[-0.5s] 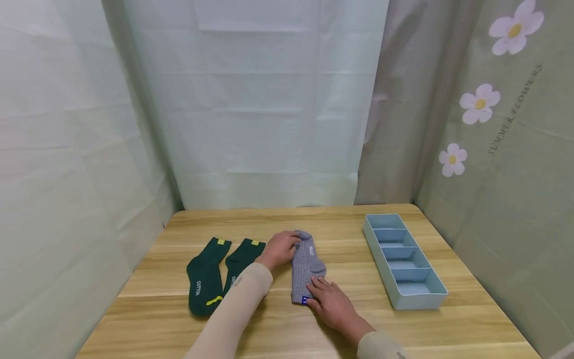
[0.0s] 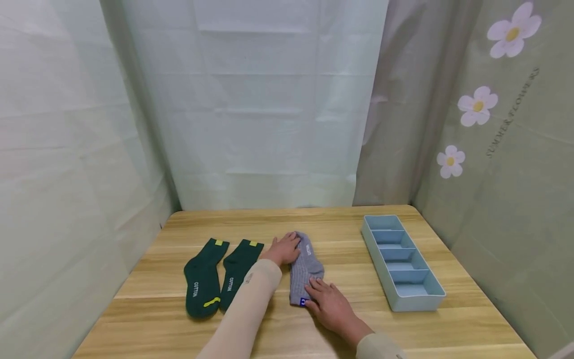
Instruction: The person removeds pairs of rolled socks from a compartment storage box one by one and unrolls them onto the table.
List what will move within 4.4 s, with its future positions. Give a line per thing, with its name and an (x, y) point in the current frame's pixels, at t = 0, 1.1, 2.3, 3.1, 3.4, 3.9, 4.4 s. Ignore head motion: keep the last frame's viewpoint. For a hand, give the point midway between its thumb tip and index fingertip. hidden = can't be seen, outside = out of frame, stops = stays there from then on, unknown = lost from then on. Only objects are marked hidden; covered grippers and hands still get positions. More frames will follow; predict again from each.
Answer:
gray sock with blue stripe: (305, 268) (312, 267) (315, 260) (313, 259) (313, 258) (312, 263) (311, 266)
left hand: (290, 245) (277, 248) (277, 254) (271, 267) (272, 272) (275, 275) (281, 284)
right hand: (296, 297) (314, 292) (322, 276) (320, 274) (322, 269) (324, 260) (320, 263)

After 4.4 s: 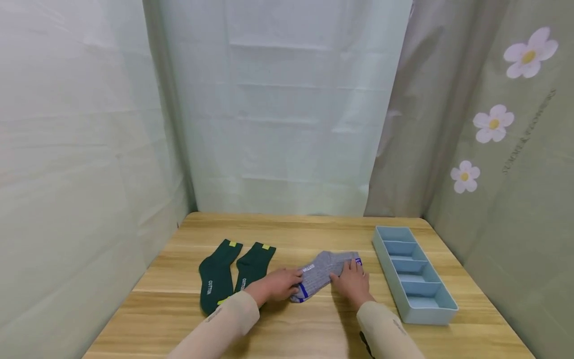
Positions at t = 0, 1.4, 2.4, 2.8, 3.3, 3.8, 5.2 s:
left hand: (291, 288) (307, 295) (319, 304) (323, 304) (324, 294) (310, 270) (300, 265)

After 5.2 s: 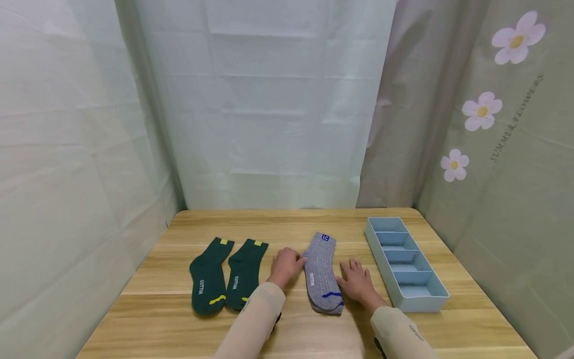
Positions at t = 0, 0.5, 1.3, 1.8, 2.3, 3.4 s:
gray sock with blue stripe: (321, 271) (321, 271) (308, 266) (295, 264) (292, 266) (290, 272)
left hand: (293, 261) (296, 258) (282, 254) (268, 253) (274, 254) (282, 282)

